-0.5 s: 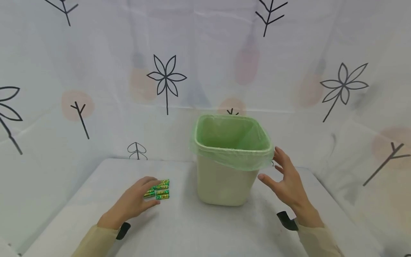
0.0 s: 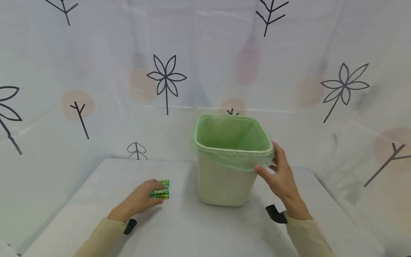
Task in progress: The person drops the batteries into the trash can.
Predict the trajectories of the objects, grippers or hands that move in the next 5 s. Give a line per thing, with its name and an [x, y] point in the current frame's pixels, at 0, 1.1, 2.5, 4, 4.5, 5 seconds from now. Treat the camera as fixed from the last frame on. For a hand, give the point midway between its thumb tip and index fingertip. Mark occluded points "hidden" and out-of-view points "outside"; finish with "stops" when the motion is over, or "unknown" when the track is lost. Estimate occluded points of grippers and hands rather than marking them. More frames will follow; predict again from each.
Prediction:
green and yellow battery: [162, 196] [165, 197] [166, 198] [208, 127] [226, 132] [228, 136]
left hand: [170, 197] [172, 201] [173, 200] [213, 128] [231, 132] [233, 136]
right hand: [269, 154] [269, 147] [269, 145] stops

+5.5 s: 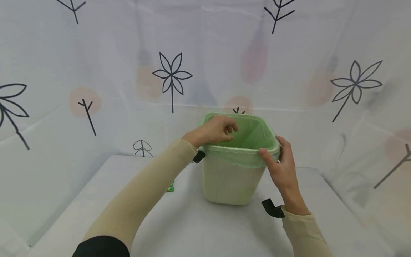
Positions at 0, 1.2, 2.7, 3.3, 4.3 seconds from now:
green and yellow battery: [170, 190] [170, 190] [170, 189] [175, 191] [177, 179]
left hand: [241, 135] [189, 159] [176, 192] [181, 194] [183, 181]

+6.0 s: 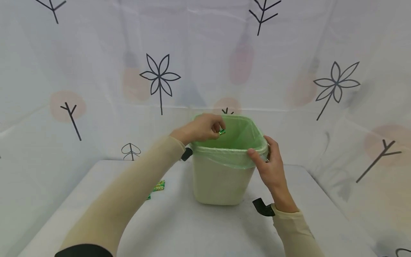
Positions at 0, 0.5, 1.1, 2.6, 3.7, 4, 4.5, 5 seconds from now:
left hand: [227, 133] [227, 137] [227, 136] [176, 160] [157, 195] [155, 198] [154, 203] [155, 205]

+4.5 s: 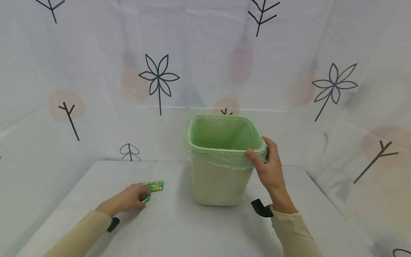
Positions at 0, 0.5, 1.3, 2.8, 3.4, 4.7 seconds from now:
green and yellow battery: [146, 200] [147, 201] [155, 182] [204, 123] [218, 133] hidden
left hand: [153, 203] [154, 205] [161, 185] [211, 126] [225, 136] [225, 136]

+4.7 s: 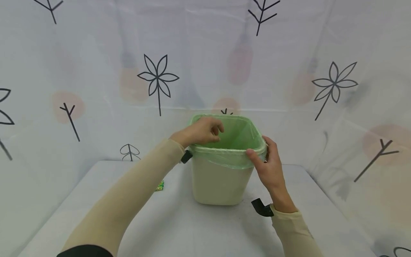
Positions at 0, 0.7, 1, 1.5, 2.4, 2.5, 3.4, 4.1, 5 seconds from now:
green and yellow battery: [142, 197] [142, 197] [142, 197] [142, 197] hidden hidden [144, 195] [150, 198] [152, 197]
left hand: [227, 137] [196, 128] [183, 137] [176, 160] [160, 192] [159, 193] [151, 198] [157, 200] [159, 199]

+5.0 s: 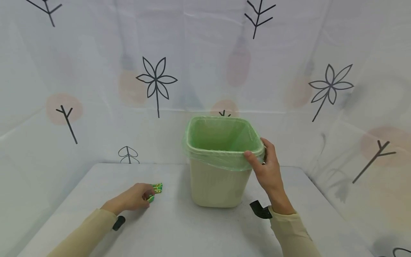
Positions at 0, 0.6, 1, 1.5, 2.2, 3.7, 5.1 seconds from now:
green and yellow battery: [150, 199] [165, 171] [172, 150] [189, 126] [214, 133] hidden hidden
left hand: [157, 201] [170, 174] [179, 152] [194, 128] [220, 134] [224, 138] [183, 150]

